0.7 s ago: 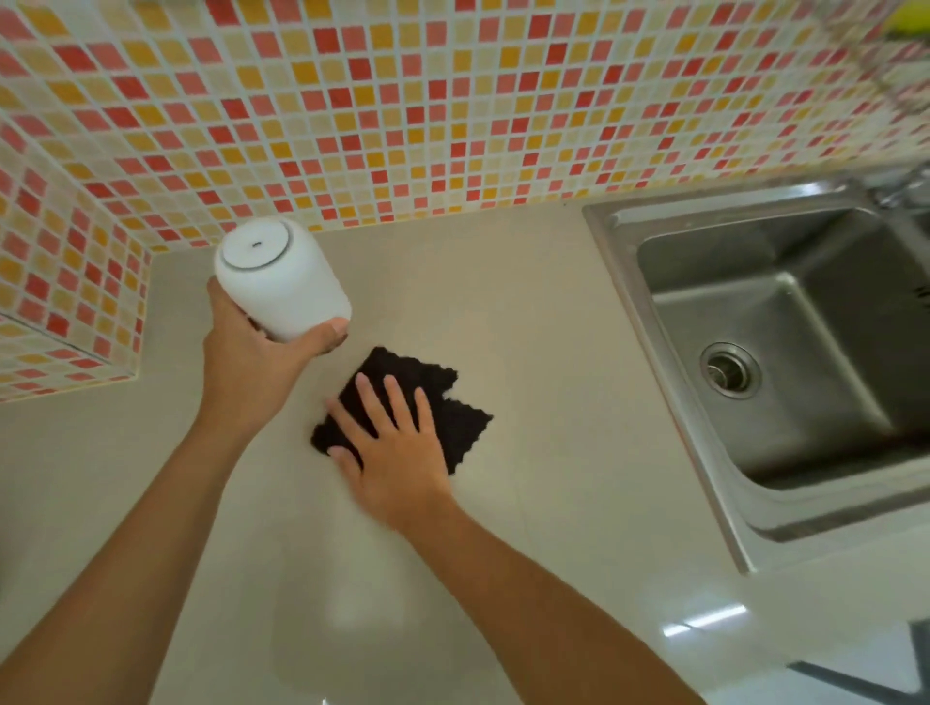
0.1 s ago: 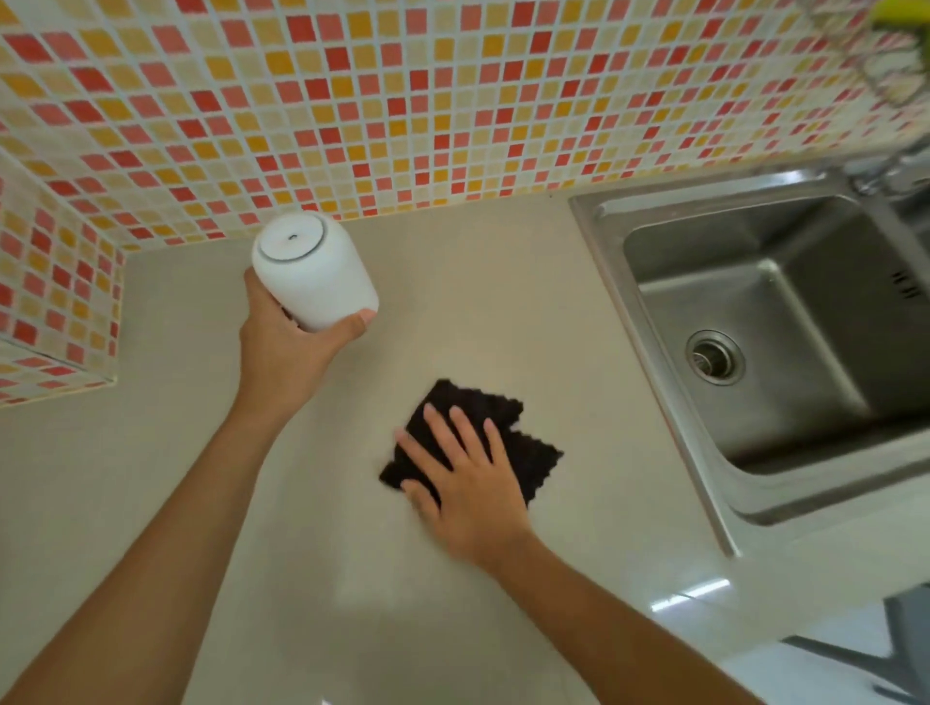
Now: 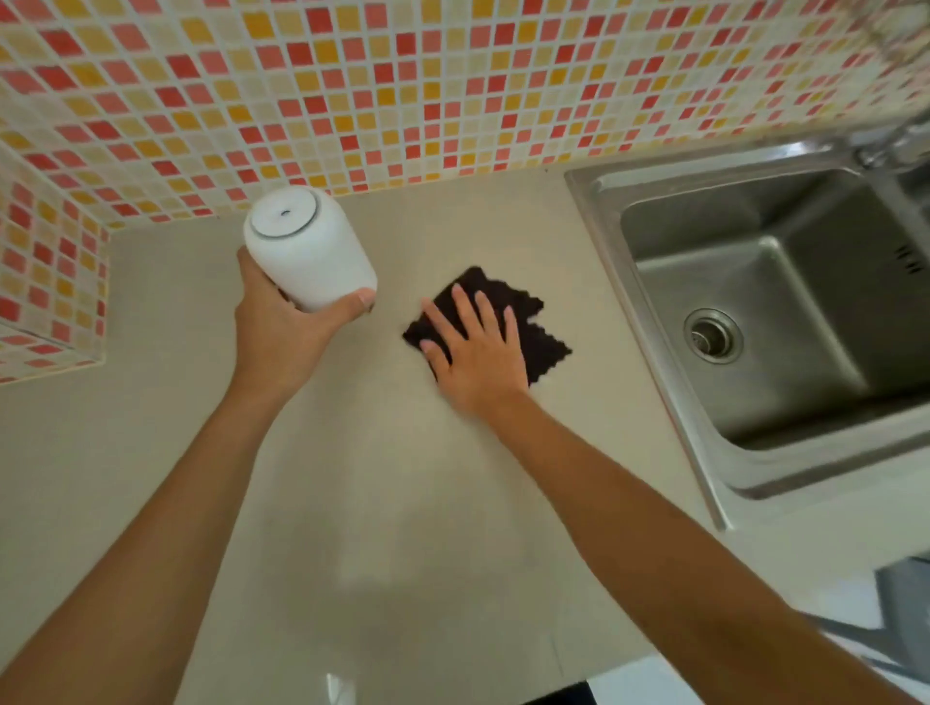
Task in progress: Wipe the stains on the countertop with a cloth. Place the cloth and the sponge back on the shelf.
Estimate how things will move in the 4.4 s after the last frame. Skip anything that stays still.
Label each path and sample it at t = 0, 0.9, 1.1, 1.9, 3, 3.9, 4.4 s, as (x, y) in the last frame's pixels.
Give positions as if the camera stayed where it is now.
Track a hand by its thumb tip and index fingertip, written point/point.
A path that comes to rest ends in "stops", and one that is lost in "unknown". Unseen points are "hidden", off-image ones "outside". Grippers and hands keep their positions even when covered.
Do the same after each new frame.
white cylindrical container: (310, 249) (422, 268) (421, 250) (430, 301) (501, 309) (500, 321) (500, 321)
black cloth: (488, 326) (573, 448) (559, 494) (579, 272) (665, 494) (679, 399) (869, 352)
left hand: (370, 295)/(277, 226) (480, 305)/(391, 247) (483, 286)/(388, 233) (491, 330)/(393, 286) (553, 348)/(475, 292) (637, 424)/(622, 402) (890, 318)/(881, 320)
right hand: (427, 339)/(431, 299) (523, 503)/(504, 452) (531, 569)/(493, 531) (534, 284)/(532, 255) (623, 540)/(607, 483) (686, 402)/(666, 378) (864, 358)/(865, 278)

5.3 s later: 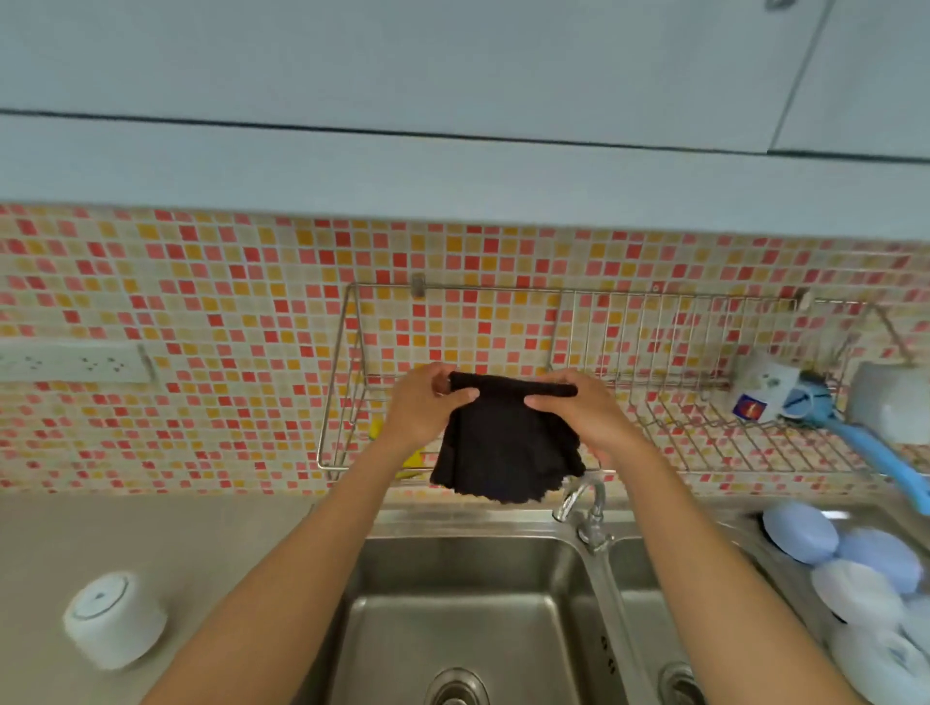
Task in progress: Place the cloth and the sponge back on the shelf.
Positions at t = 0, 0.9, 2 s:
black cloth: (506, 438) (480, 439) (474, 442)
yellow and green sponge: (398, 449) (402, 408) (408, 428)
left hand: (476, 388)/(461, 380) (418, 410)/(389, 384) (413, 421)/(411, 403)
right hand: (523, 397)/(531, 381) (482, 433)/(497, 407) (487, 417)/(485, 400)

